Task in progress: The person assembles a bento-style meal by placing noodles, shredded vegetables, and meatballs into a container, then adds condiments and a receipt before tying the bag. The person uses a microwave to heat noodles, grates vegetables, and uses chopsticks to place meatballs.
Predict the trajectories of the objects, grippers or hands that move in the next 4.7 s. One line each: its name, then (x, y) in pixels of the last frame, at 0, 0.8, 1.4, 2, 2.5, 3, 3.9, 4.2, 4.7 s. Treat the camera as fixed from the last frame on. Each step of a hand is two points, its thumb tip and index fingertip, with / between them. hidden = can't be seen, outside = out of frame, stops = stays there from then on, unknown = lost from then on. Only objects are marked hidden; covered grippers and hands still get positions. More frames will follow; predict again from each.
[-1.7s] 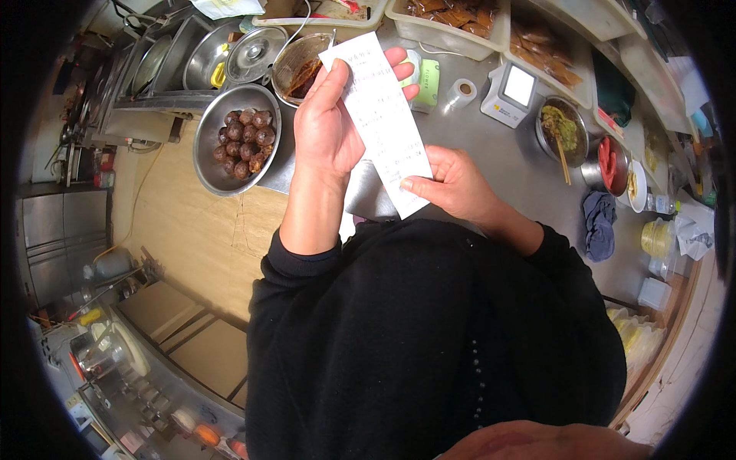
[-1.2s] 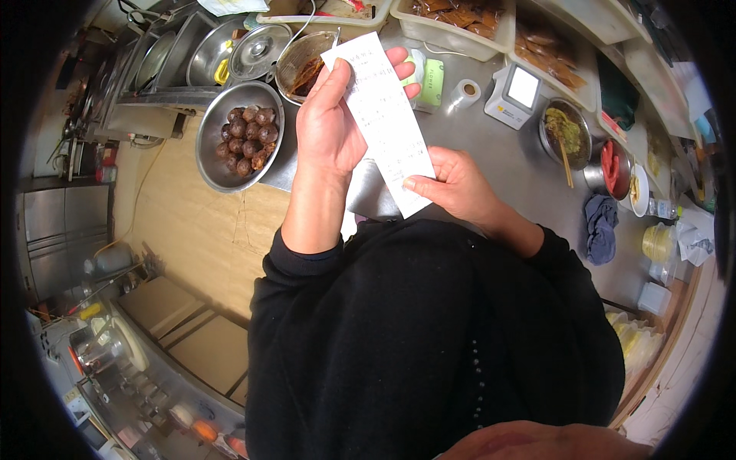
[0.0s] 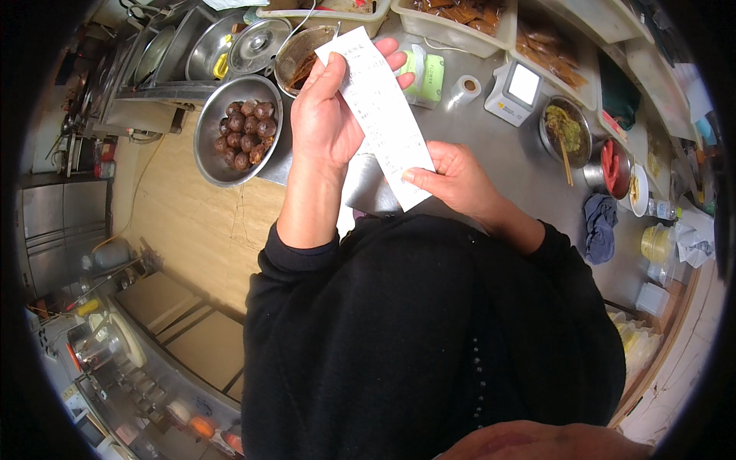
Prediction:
white paper receipt: (378, 116) (379, 116) (392, 109) (425, 88) (546, 57) (642, 5) hidden hidden hidden
left hand: (331, 55)/(367, 37) (333, 54)/(359, 41) (348, 50)/(389, 39) (348, 54)/(412, 59) (371, 87)/(407, 98) (391, 106)/(417, 120) (382, 114)/(405, 127) (383, 104)/(403, 122) (451, 104)/(458, 125)
right hand: (407, 174)/(396, 168) (406, 171)/(401, 169) (413, 155)/(394, 153) (439, 146)/(425, 141) (547, 91)/(533, 83) (647, 35)/(625, 26) unknown

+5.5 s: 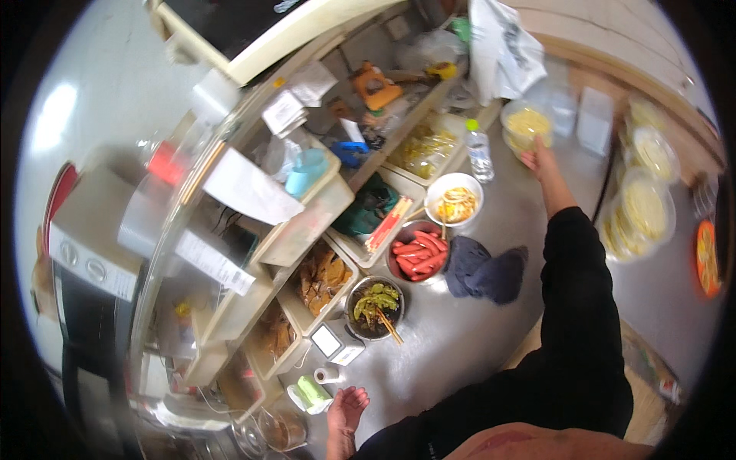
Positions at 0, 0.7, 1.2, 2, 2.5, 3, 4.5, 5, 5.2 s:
clear plastic bowl of noodles: (527, 124) (534, 132) (516, 122) outside (264, 21) outside hidden hidden hidden
cream-framed microwave door: (247, 23) (247, 23) (247, 23) (247, 23) (247, 23) outside outside stops
left hand: (337, 390)/(352, 389) (336, 394)/(351, 393) (338, 384)/(353, 382) (342, 364)/(356, 358) (357, 389)/(369, 380) (374, 365)/(382, 361) (391, 350)/(403, 344) (395, 345)/(407, 341) (396, 345)/(410, 341)
right hand: (536, 134)/(532, 143) (543, 155)/(542, 147) (547, 152)/(539, 144) outside outside/(267, 6) unknown

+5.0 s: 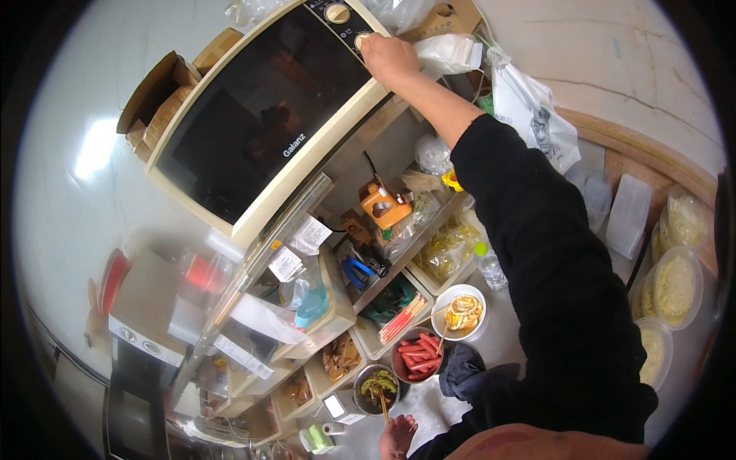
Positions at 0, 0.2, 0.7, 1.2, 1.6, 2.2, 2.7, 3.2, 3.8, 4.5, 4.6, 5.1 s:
left hand: (390, 419)/(402, 417) (392, 419)/(404, 418) (399, 422)/(411, 420) (412, 430)/(423, 426) (417, 435)/(427, 434) outside outside outside outside outside stops
right hand: (364, 40)/(373, 47) (365, 39)/(374, 47) (366, 39)/(382, 44) (422, 179)/(423, 174) (448, 279)/(447, 279) (430, 329)/(431, 330) (410, 364)/(413, 365) (411, 385)/(415, 385) (399, 381)/(404, 381) (400, 368)/(403, 369) (401, 367)/(404, 368) (393, 371)/(393, 370)

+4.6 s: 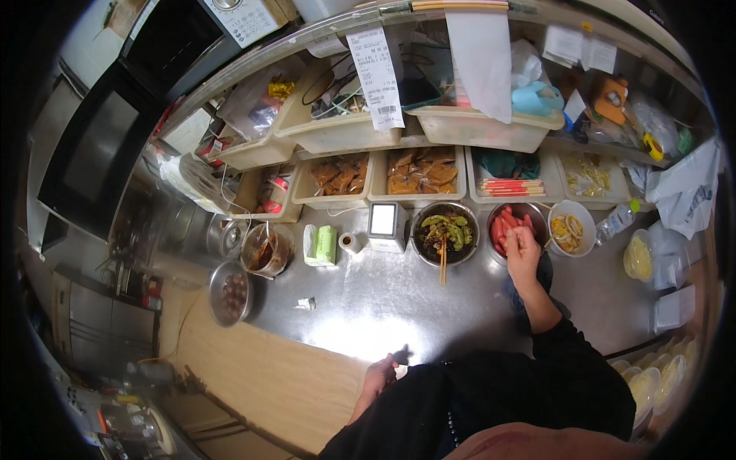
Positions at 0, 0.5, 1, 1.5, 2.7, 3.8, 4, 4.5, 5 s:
left hand: (389, 355)/(395, 367) (390, 357)/(398, 363) (394, 379)/(397, 378) (348, 396)/(358, 403) outside outside outside outside outside
right hand: (510, 232)/(509, 236) (501, 231)/(500, 229) (476, 233)/(473, 232) (370, 258)/(372, 262) outside outside outside outside outside

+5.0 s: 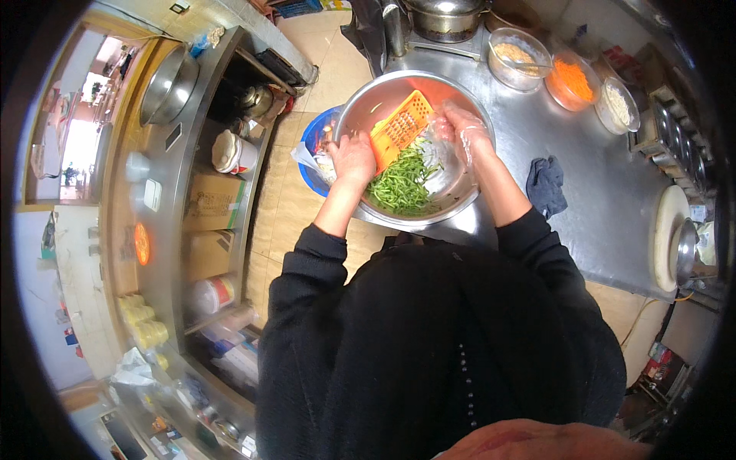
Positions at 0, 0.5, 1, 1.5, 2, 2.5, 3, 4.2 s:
orange plastic grater: (397, 132) (356, 122) (353, 123) (356, 126) (356, 130) (382, 131) (382, 131) (428, 138)
shredded green vegetables: (403, 182) (398, 178) (404, 186) (398, 179) (406, 170) (422, 169) (428, 182) (452, 189)
left hand: (373, 143)/(366, 139) (326, 150)/(333, 148) (336, 152)/(342, 151) (339, 155)/(345, 153) (338, 164)/(341, 158) (357, 166)/(363, 164) (360, 162)/(367, 158) (397, 130)/(386, 125)
right hand: (446, 104)/(435, 108) (387, 131)/(389, 127) (404, 152)/(410, 153) (412, 210)/(400, 205) (422, 173)/(421, 172) (444, 194)/(441, 197) (413, 145)/(416, 144) (494, 150)/(493, 144)

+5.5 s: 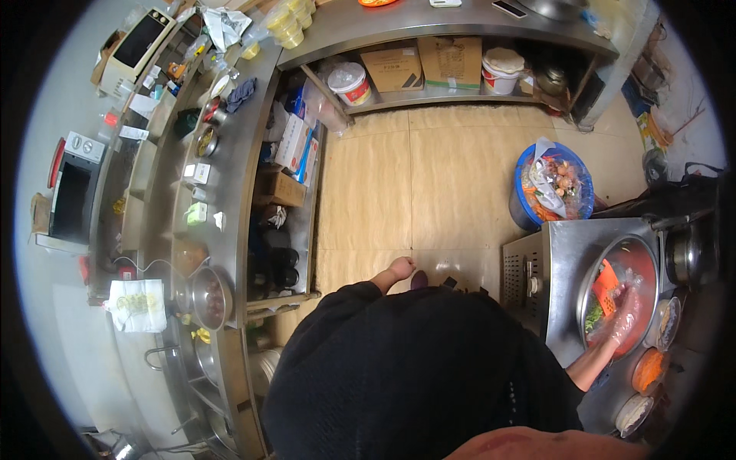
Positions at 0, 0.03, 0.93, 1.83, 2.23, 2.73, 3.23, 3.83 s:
left hand: (415, 267)/(412, 268) (410, 268)/(407, 269) (368, 255)/(366, 261) (433, 201)/(428, 203) (529, 159)/(531, 164) (550, 182)/(552, 184) (556, 193)/(557, 194) (566, 202)/(571, 200)
right hand: (633, 289)/(628, 283) (630, 285)/(625, 279) (626, 301)/(623, 296) (649, 259)/(640, 256) (608, 201)/(585, 181) (591, 205)/(564, 186) (592, 224)/(571, 203) (606, 307)/(617, 302)

